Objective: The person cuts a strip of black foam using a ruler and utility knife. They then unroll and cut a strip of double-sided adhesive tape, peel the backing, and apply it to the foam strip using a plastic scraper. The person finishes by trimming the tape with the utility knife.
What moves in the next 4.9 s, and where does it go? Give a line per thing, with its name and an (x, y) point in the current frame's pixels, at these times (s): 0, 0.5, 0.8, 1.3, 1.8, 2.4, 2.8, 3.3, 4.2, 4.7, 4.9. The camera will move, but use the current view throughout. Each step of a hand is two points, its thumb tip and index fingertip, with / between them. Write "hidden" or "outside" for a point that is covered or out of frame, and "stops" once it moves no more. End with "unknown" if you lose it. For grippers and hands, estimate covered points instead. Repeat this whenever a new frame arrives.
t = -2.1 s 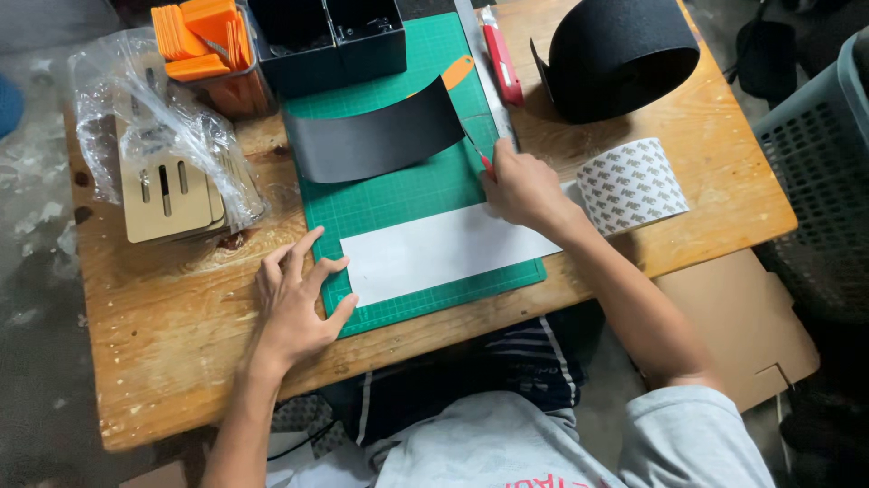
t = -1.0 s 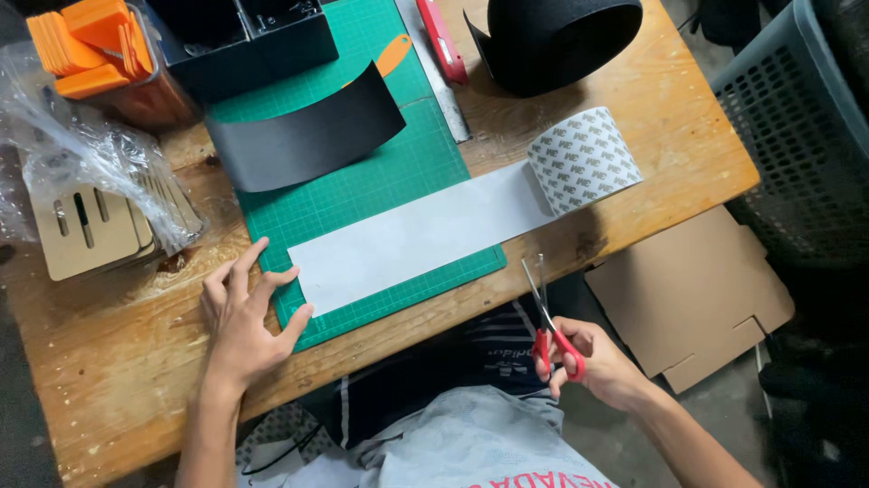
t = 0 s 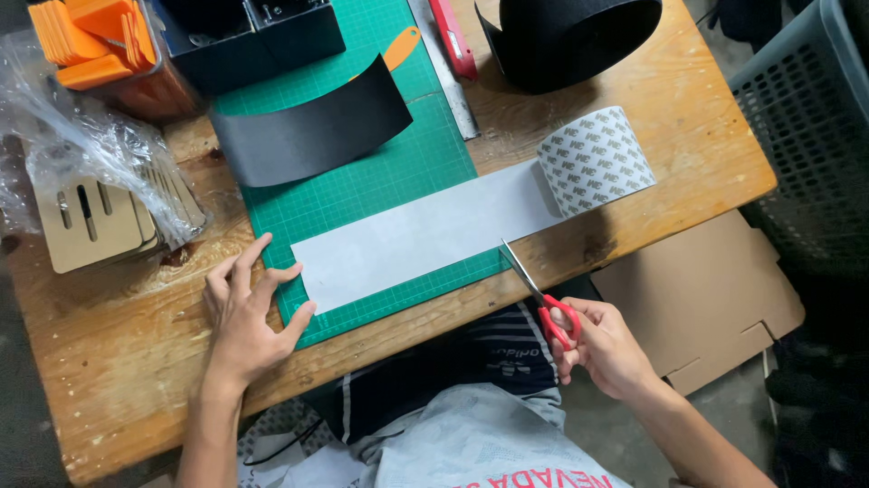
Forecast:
red-handled scissors: (545, 302) (536, 307) (529, 317) (529, 313) (530, 312) (559, 335) (452, 96) (390, 47) (397, 48) stops
left hand: (313, 307)/(300, 274) (312, 309)/(302, 279) (312, 309)/(302, 279) (311, 309)/(301, 279) (311, 310)/(301, 280) (312, 308)/(299, 276) (309, 310)/(298, 282) (309, 310)/(296, 279) (196, 349)/(179, 304) outside (105, 399)/(109, 392)
right hand: (554, 310)/(550, 333) (540, 321)/(547, 339) (528, 337)/(540, 341) (526, 333)/(535, 336) (526, 334)/(539, 337) (563, 360)/(566, 356) (479, 115)/(483, 124) (399, 76)/(413, 69) (618, 169)/(613, 127) (593, 164)/(625, 148) (591, 167)/(624, 148)

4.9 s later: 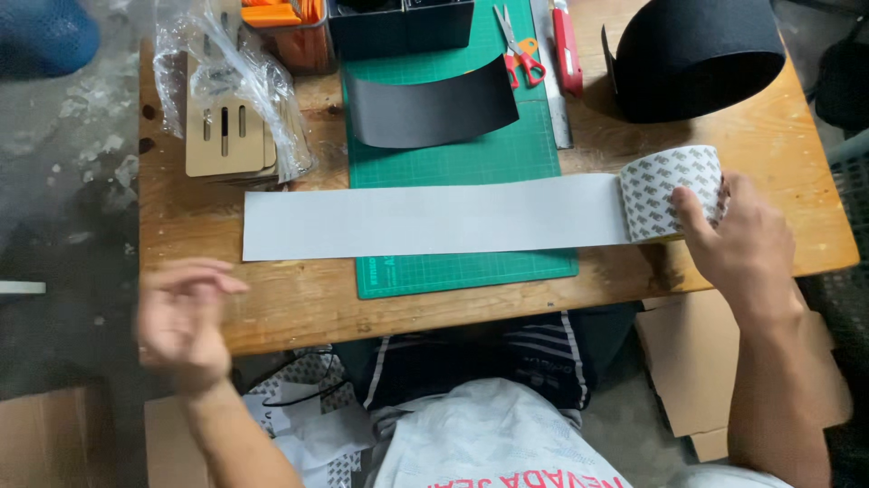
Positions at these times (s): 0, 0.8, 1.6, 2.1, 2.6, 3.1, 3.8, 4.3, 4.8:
roll of patterned double-sided tape: (671, 192) (684, 186) (719, 182) (716, 180) (712, 179) (713, 181) (705, 181) (695, 184) (682, 188)
left hand: (217, 282)/(221, 277) (413, 304)/(398, 265) (374, 298)/(365, 269) (304, 317)/(303, 311) (261, 321)/(306, 307) (303, 299)/(302, 272) (343, 250)/(278, 241) (342, 252)/(265, 237) (366, 257)/(316, 233)
right hand: (684, 195)/(719, 186) (641, 202)/(719, 169) (694, 192)/(771, 169) (695, 191)/(765, 177) (688, 193)/(760, 173) (688, 195)/(761, 171) (685, 188)/(770, 167) (549, 156)/(573, 138) (288, 140)/(275, 130)

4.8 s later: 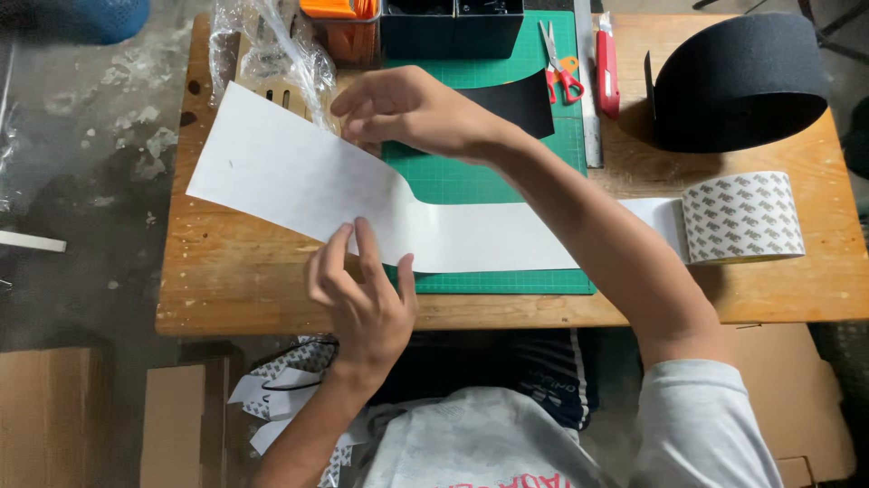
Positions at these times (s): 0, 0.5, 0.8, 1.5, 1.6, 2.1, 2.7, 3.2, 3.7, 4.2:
left hand: (406, 252)/(361, 223) (405, 255)/(373, 223) (387, 306)/(364, 292) (323, 236)/(335, 239) (330, 235)/(338, 228) (331, 235)/(336, 240) (385, 230)/(384, 229) (405, 273)/(400, 255) (405, 272)/(408, 203) (406, 272)/(408, 202)
right hand: (347, 130)/(333, 119) (329, 130)/(343, 134) (359, 107)/(373, 113) (352, 129)/(395, 129) (356, 120)/(391, 137) (397, 159)/(425, 156) (424, 127)/(468, 175) (523, 201)/(535, 222) (563, 195)/(569, 213) (561, 195)/(571, 217)

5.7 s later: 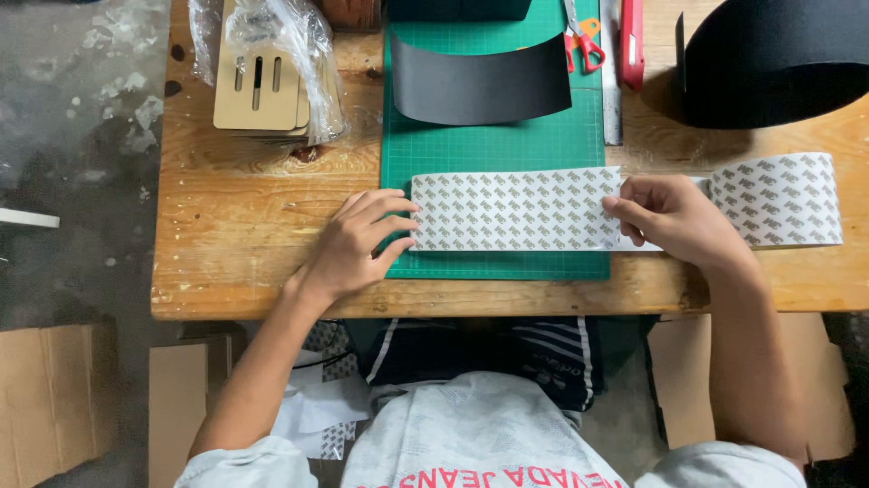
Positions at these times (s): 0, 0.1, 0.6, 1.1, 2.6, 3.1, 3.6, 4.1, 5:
left hand: (413, 240)/(414, 231) (414, 239)/(413, 232) (414, 242)/(412, 233) (412, 242)/(409, 234) (411, 243)/(408, 248) stops
right hand: (602, 201)/(628, 231) (601, 202)/(627, 232) (599, 203)/(627, 235) (597, 205)/(625, 236) (594, 210)/(626, 236) (594, 209)/(628, 234) (600, 217)/(609, 230) (592, 220)/(607, 230) (591, 218)/(603, 229)

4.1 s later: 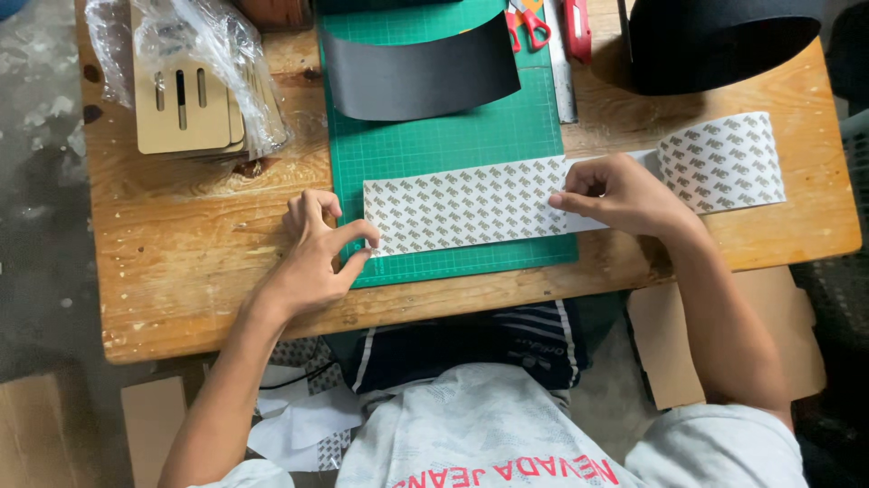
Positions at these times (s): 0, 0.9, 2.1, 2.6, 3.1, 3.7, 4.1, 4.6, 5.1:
red-handled scissors: (523, 19) (523, 19) (523, 19) (523, 19) (523, 19) (523, 19) (523, 19) (523, 19) (508, 2)
orange plastic scraper: (528, 7) (528, 7) (528, 7) (528, 7) (528, 7) (528, 7) (528, 7) (528, 7) (481, 32)
right hand: (554, 203)/(571, 212) (554, 201)/(567, 211) (552, 206)/(567, 207) (551, 203)/(564, 197) (547, 208)/(567, 204) (543, 212)/(536, 207) (549, 210)/(548, 167) (542, 23)/(537, 18) (523, 38)/(496, 22)

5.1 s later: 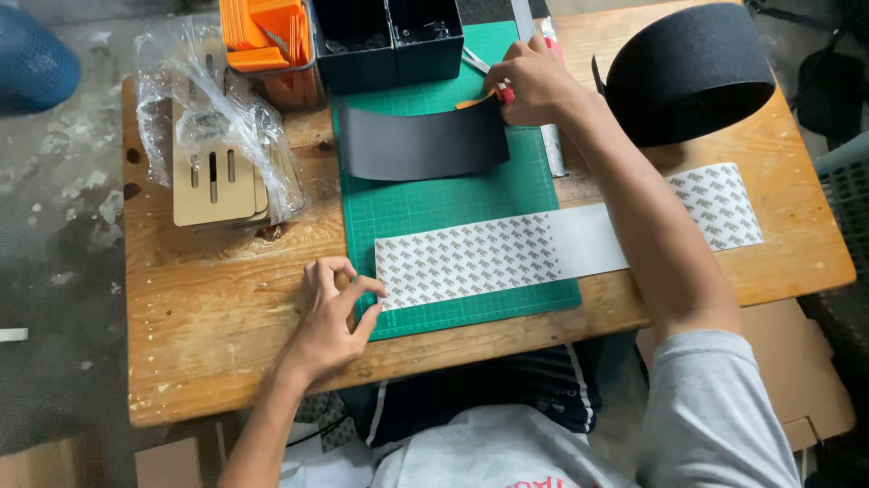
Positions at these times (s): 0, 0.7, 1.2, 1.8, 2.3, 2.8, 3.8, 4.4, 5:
red-handled scissors: (496, 77) (492, 73) (513, 90) stops
roll of patterned double-sided tape: (714, 206) (714, 206) (714, 206) (714, 206) (714, 206) (714, 206) (714, 206) (721, 212) (697, 215)
orange plastic scraper: (474, 102) (478, 82) (482, 181) (453, 276) (393, 283) (386, 284) (507, 175) (646, 164) (392, 238)
left hand: (380, 306)/(378, 298) (379, 305)/(381, 299) (377, 307)/(379, 294) (406, 335)/(403, 308) (437, 346)/(418, 317) (434, 350)/(423, 316) (444, 337)/(423, 290) (443, 322)/(427, 285) (399, 293)/(395, 272)
right hand: (512, 104)/(487, 92) (478, 94)/(480, 80) (497, 195)/(476, 177) (473, 279)/(463, 283) (420, 297)/(404, 299) (401, 307)/(397, 299) (494, 206)/(524, 158) (670, 192)/(662, 165) (408, 243)/(388, 246)

